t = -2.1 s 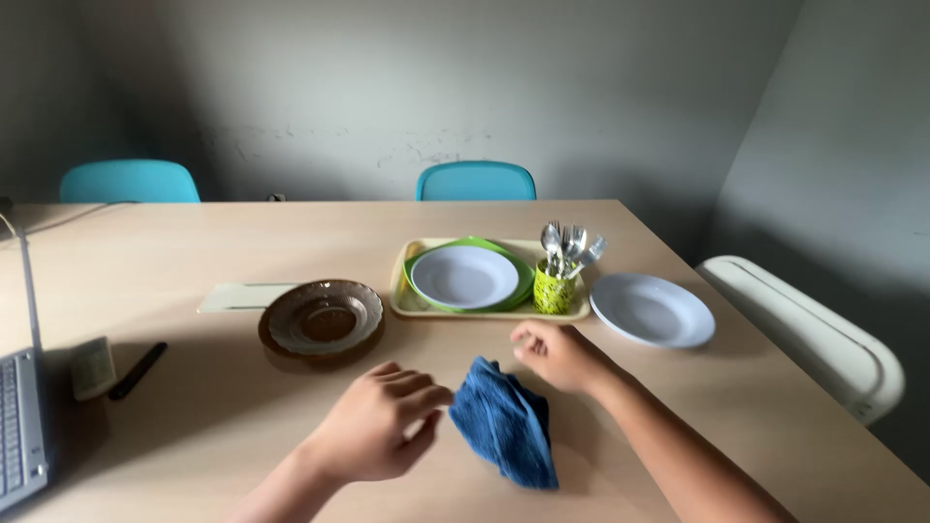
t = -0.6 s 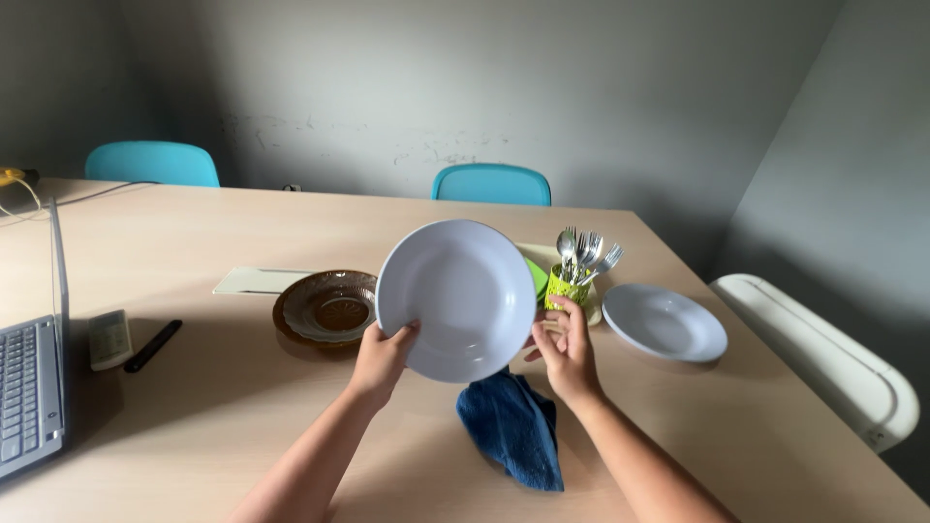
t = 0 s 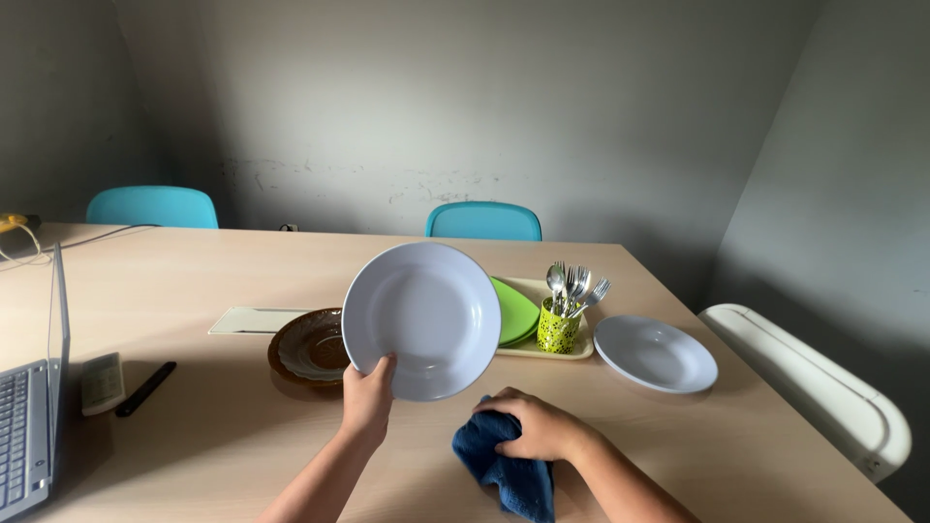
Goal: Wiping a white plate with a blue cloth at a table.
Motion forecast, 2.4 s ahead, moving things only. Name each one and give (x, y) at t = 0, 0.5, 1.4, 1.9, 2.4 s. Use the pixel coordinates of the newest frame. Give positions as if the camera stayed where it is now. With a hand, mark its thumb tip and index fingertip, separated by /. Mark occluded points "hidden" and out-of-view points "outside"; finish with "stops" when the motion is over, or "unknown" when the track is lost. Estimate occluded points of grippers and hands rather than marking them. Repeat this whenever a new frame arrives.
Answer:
white plate: (421, 321) (429, 331) (454, 351) (486, 389) (448, 352)
blue cloth: (501, 459) (512, 390) (489, 373) (491, 372) (480, 366)
left hand: (389, 358)/(389, 355) (397, 363)/(396, 352) (410, 360)/(427, 359) (433, 375)/(448, 401) (392, 354)/(420, 366)
right hand: (505, 450)/(477, 413) (519, 376)/(527, 341) (489, 390)/(481, 357) (472, 370)/(472, 333) (468, 387)/(470, 356)

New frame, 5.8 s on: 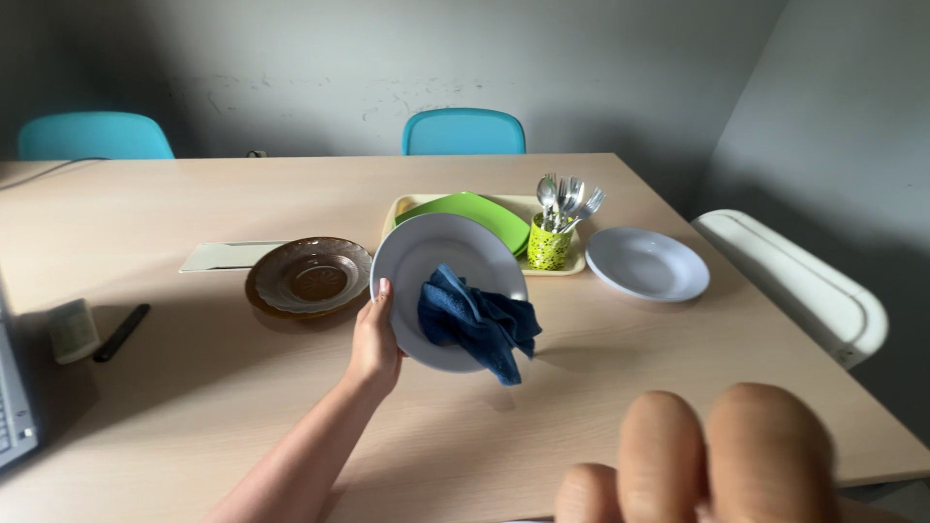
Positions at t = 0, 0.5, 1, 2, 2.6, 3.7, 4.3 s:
white plate: (449, 292) (447, 293) (447, 285) (453, 272) (429, 258) (467, 285) (423, 252)
blue cloth: (478, 320) (480, 322) (467, 294) (505, 266) (422, 313) (466, 300) (470, 259)
left hand: (381, 278)/(404, 305) (380, 284)/(414, 294) (382, 278)/(408, 306) (395, 258)/(420, 288) (360, 285)/(384, 263) (416, 298)/(439, 298) (354, 274)/(388, 248)

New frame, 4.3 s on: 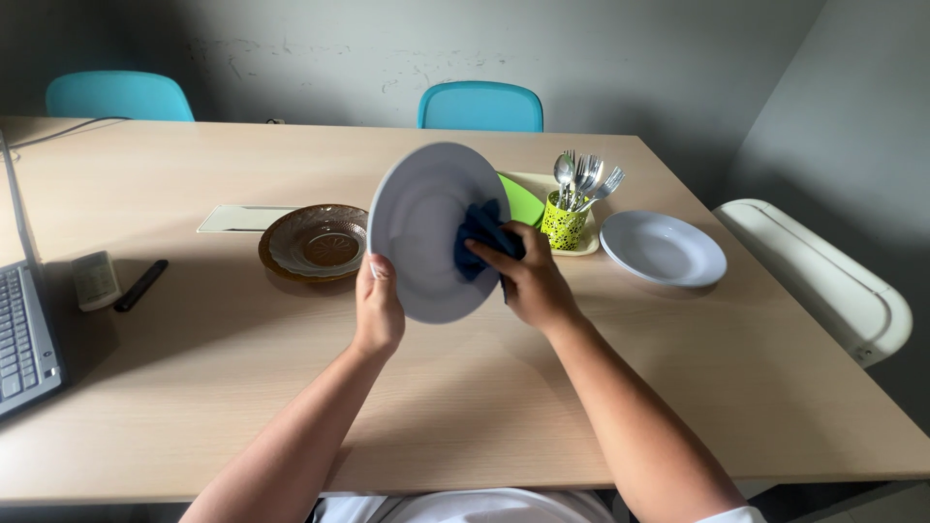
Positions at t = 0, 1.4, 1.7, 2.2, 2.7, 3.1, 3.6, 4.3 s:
white plate: (437, 232) (438, 230) (456, 241) (482, 264) (434, 223) (455, 235) (484, 259) (469, 253)
blue cloth: (484, 243) (474, 259) (525, 231) (490, 245) (444, 281) (502, 248) (481, 262) (498, 246)
left hand: (368, 252)/(402, 227) (352, 233)/(405, 229) (380, 243)/(429, 233) (426, 267)/(453, 268) (347, 243)/(406, 239) (386, 258)/(427, 257) (440, 278)/(459, 259) (426, 269)/(445, 273)
right hand: (502, 266)/(468, 245) (490, 274)/(461, 270) (536, 246)/(513, 213) (473, 279)/(477, 229) (450, 311)/(433, 300) (495, 265)/(489, 238) (471, 303)/(467, 243) (502, 269)/(479, 218)

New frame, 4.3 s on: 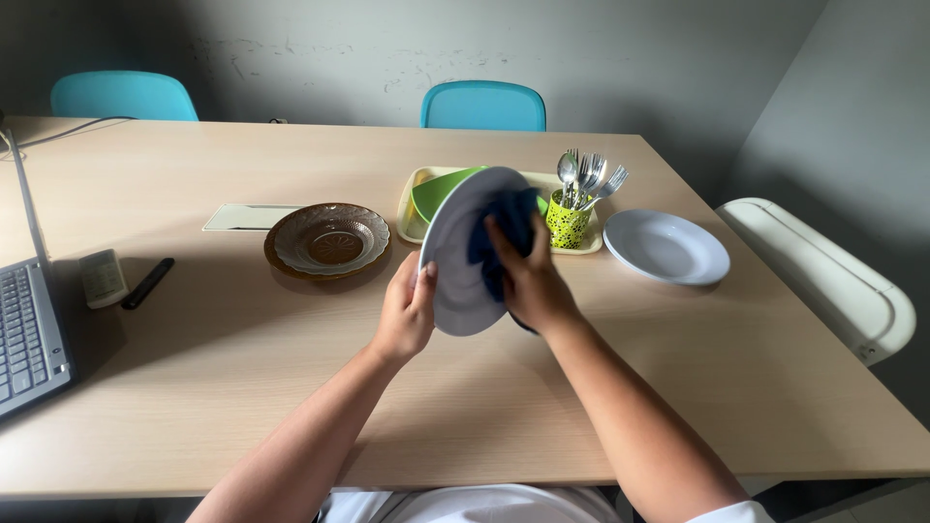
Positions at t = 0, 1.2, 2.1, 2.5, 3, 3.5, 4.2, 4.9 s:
white plate: (477, 250) (486, 259) (445, 237) (486, 256) (496, 269) (441, 221) (498, 272) (424, 206)
blue cloth: (504, 244) (455, 313) (476, 290) (455, 300) (506, 251) (464, 303) (497, 266) (486, 268)
left hand: (434, 265)/(452, 270) (416, 250)/(441, 276) (372, 241)/(410, 256) (419, 258)/(452, 271) (444, 272)/(465, 289) (350, 242)/(412, 232) (440, 262)/(471, 265) (327, 228)/(385, 226)
right hand: (508, 267)/(485, 216) (463, 311)/(437, 279) (488, 289)/(480, 247) (460, 311)/(442, 270) (509, 259)/(516, 210) (473, 308)/(451, 283) (497, 272)/(484, 235) (495, 285)/(480, 240)

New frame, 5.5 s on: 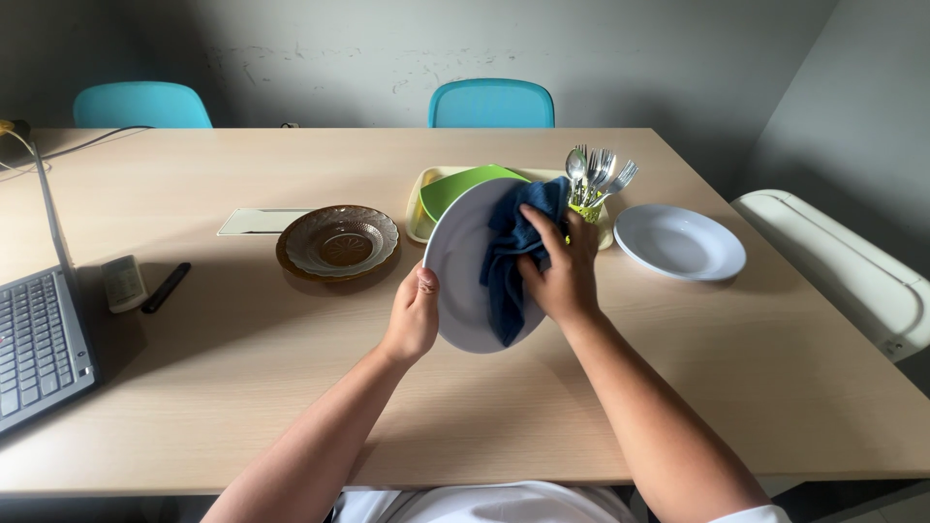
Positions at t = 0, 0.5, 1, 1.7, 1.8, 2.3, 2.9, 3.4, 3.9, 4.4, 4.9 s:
white plate: (488, 264) (481, 253) (461, 235) (490, 269) (479, 263) (414, 211) (505, 280) (476, 257) (435, 221) (446, 221) (462, 220)
blue cloth: (516, 251) (458, 318) (499, 273) (486, 276) (502, 265) (481, 280) (475, 288) (522, 252) (484, 290) (538, 283) (532, 271)
left hand: (424, 257)/(466, 262) (392, 244)/(447, 250) (372, 244)/(426, 236) (436, 261)/(464, 266) (423, 255)/(449, 270) (334, 242)/(378, 227) (452, 271)/(471, 235) (416, 260)/(428, 216) (333, 244)/(343, 204) (373, 238)/(354, 213) (415, 250)/(370, 213)
right hand: (520, 254)/(521, 207) (464, 327)/(434, 290) (504, 282)/(491, 243) (497, 281)/(486, 241) (511, 271)/(502, 226) (490, 292)/(477, 253) (475, 293)/(465, 249) (530, 252)/(534, 207) (480, 292)/(469, 249) (526, 286)/(558, 259) (537, 269)/(550, 224)

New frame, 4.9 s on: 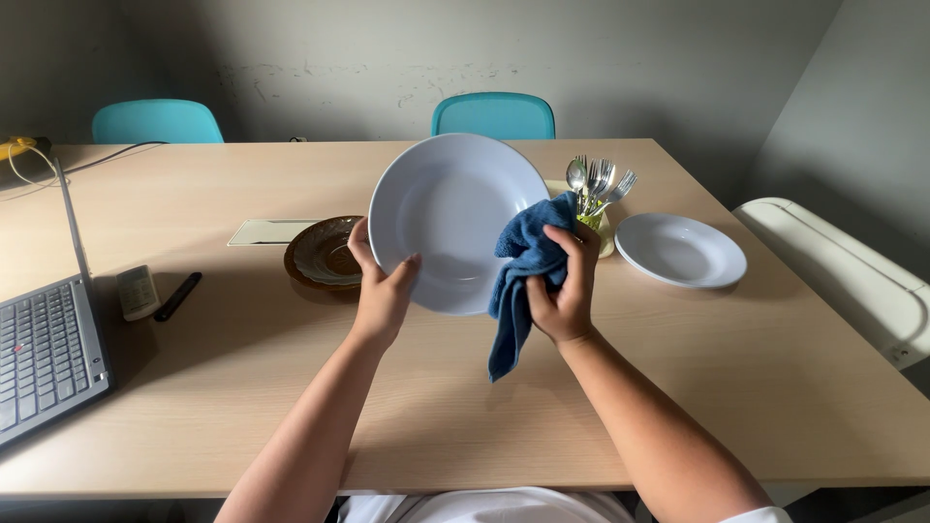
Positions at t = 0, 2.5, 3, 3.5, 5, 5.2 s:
white plate: (459, 224) (417, 219) (421, 210) (435, 222) (452, 240) (463, 254)
blue cloth: (526, 272) (512, 338) (512, 338) (515, 327) (481, 282) (473, 283)
left hand: (413, 254)/(369, 218) (377, 254)/(395, 259) (373, 248)/(386, 241) (371, 243)/(380, 230) (413, 260)/(423, 244) (417, 262)/(429, 248)

